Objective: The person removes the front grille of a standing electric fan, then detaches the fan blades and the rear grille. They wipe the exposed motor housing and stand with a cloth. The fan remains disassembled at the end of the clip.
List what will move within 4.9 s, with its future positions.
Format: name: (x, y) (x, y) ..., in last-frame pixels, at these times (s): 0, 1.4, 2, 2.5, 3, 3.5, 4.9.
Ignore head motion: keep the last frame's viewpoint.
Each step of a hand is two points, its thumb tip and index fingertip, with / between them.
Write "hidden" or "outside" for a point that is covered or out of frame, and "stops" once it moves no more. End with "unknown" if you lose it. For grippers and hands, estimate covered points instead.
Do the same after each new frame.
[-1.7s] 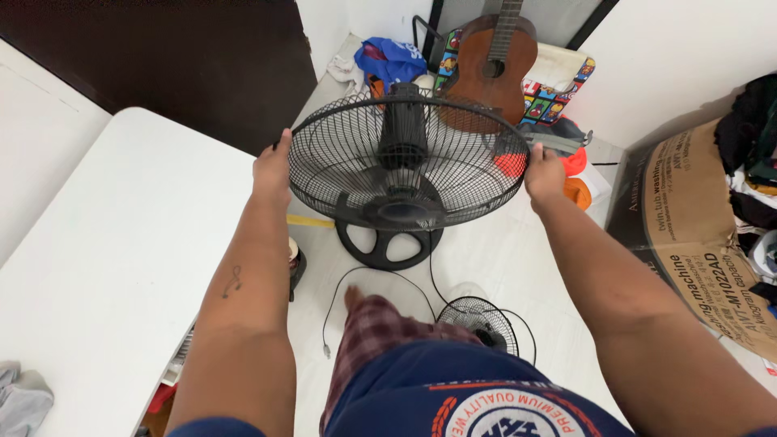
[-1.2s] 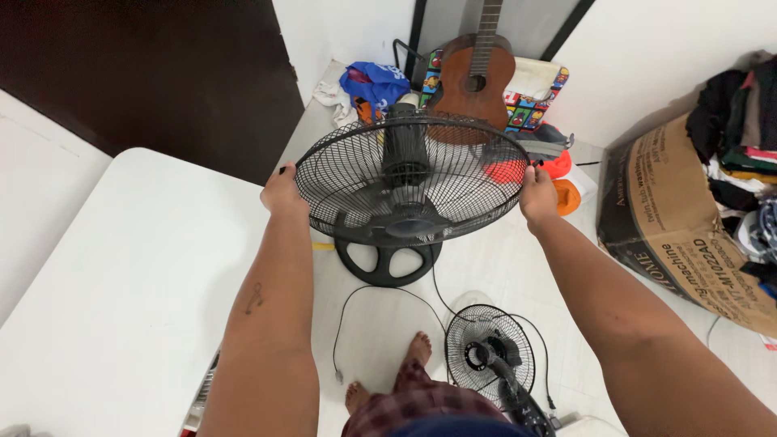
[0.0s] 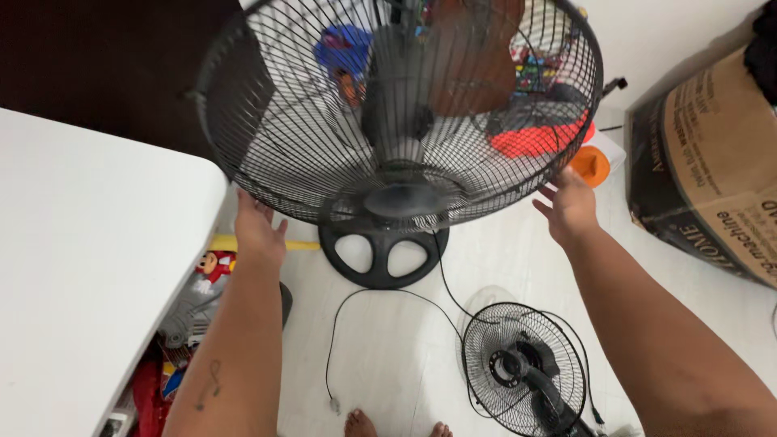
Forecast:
black wire front fan grille: (401, 152) (407, 154) (413, 155) (411, 165) (415, 170) (423, 162) (420, 161)
left hand: (239, 191)/(255, 185) (243, 186)/(275, 189) (265, 188)/(279, 186) (262, 198)/(272, 205) (255, 202)/(264, 192) (271, 198)/(278, 197) (254, 193)/(254, 190)
right hand: (565, 165)/(548, 162) (517, 191)/(514, 185) (521, 188)/(514, 187) (516, 186)/(511, 182) (517, 186)/(511, 183) (459, 231)/(450, 227) (497, 194)/(473, 178)

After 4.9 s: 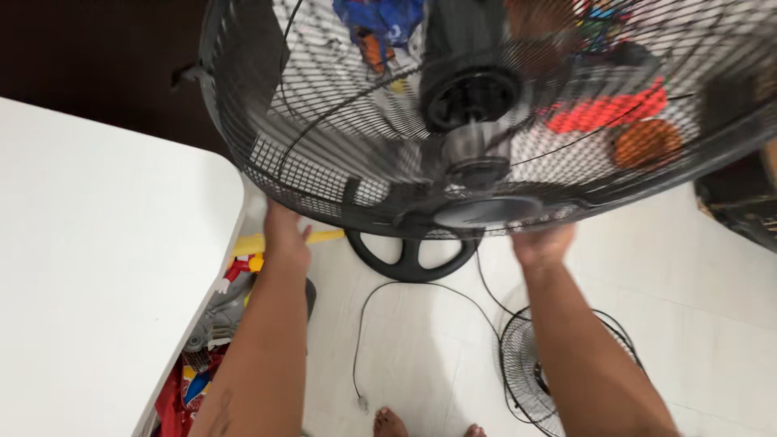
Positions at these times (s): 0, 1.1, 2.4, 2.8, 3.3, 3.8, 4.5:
black wire front fan grille: (483, 152) (504, 129) (531, 146) (519, 149) (508, 157) (514, 155) (494, 146)
left hand: (284, 188)/(284, 182) (261, 196)/(270, 184) (256, 186)/(287, 204) (259, 194)/(302, 217) (262, 206)/(304, 223) (254, 201)/(298, 202) (275, 190)/(311, 200)
right hand: (576, 195)/(544, 173) (695, 157)/(624, 160) outside/(707, 160) (749, 149)/(689, 155) (692, 198)/(691, 190) (525, 247)/(506, 245) (457, 200)/(452, 199)

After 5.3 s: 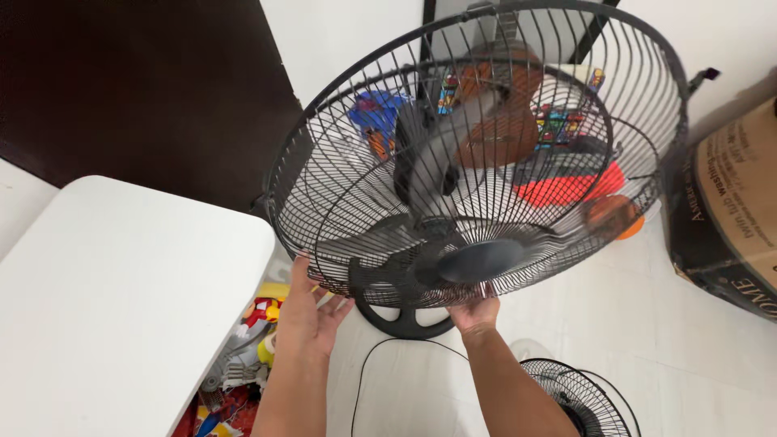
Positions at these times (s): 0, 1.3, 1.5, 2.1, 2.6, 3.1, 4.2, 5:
black wire front fan grille: (478, 194) outside (2, 430) (8, 426) (66, 387) (192, 325) stops
left hand: (301, 257)/(322, 272) outside outside outside outside outside (364, 230)/(366, 183) (397, 217)/(406, 198)
right hand: (486, 274)/(467, 258) (323, 191)/(305, 239) (268, 238)/(255, 192) (238, 284)/(281, 210) (254, 287)/(287, 250) (371, 311)/(380, 299) (436, 246)/(454, 235) (443, 236)/(461, 224)

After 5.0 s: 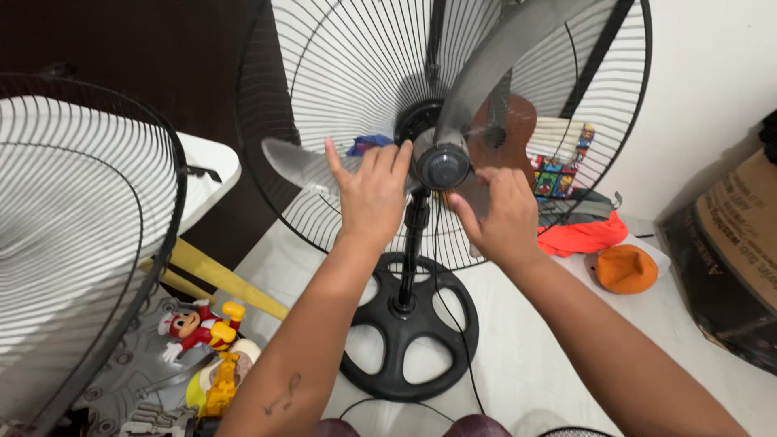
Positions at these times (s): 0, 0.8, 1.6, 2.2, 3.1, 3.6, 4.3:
gray three-blade fan propeller: (442, 155) (445, 147) (439, 139) (447, 144) (444, 145) (444, 143) (451, 145)
round black blade cap: (444, 166) (444, 166) (443, 147) (452, 155) (449, 151) (448, 150) (455, 153)
left hand: (395, 171)/(407, 140) (391, 173)/(411, 134) (412, 189)/(411, 134) (408, 185)/(419, 136) (406, 180)/(420, 136) (410, 186)/(418, 139) (417, 188)/(417, 146)
right hand: (455, 196)/(480, 174) (466, 190)/(495, 177) (440, 169)/(471, 144) (440, 162)/(478, 164) (437, 162)/(474, 146) (447, 146)/(475, 157) (442, 169)/(474, 148)

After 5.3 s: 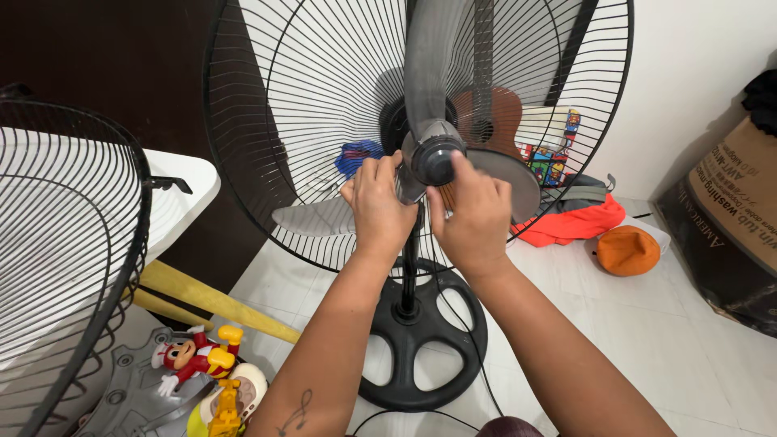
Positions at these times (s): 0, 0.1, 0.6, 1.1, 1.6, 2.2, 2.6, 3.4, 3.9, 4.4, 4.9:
gray three-blade fan propeller: (435, 148) (435, 148) (432, 149) (429, 146) (428, 150) (431, 151) (427, 153) (433, 161) (461, 132) (178, 187) outside
round black blade cap: (438, 161) (438, 161) (436, 162) (434, 162) (436, 174) (69, 221) outside stops
left hand: (417, 199)/(401, 155) (416, 198)/(400, 156) (409, 193)/(398, 157) (416, 197)/(399, 158) (412, 200)/(396, 157) (414, 200)/(397, 154) (416, 186)/(396, 154) (385, 134)/(377, 112) (413, 233)/(350, 152) (309, 255)/(257, 221) (352, 250)/(325, 213)
right hand: (427, 192)/(458, 154) (423, 194)/(467, 155) (418, 189)/(470, 135) (416, 189)/(460, 137) (419, 187)/(447, 155) (17, 296)/(76, 197) (374, 193)/(433, 133) (408, 187)/(462, 133) (419, 163)/(498, 96) unknown

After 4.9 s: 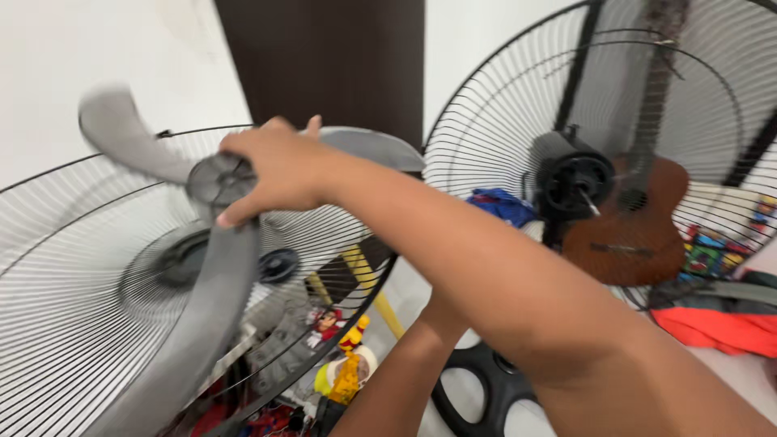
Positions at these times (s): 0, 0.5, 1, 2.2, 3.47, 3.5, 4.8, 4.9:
gray three-blade fan propeller: (222, 186) (322, 220) stops
black rear grille lock nut: (578, 186) (578, 186) (578, 186) (578, 186) (599, 182) (599, 182) (597, 181) (594, 178)
left hand: (514, 256)/(501, 223) (509, 261)/(495, 235) (521, 238)/(505, 207) (545, 203)/(567, 155) (564, 215)/(581, 188) (565, 214)/(581, 188) (566, 219)/(584, 189) (571, 225)/(583, 194)
right hand: (230, 229)/(228, 153) (307, 179)/(304, 104) (638, 228)/(669, 206) (594, 226)/(634, 213) (573, 219)/(595, 203) (574, 219)/(594, 204) (587, 207)/(585, 185) (594, 200)/(586, 183)

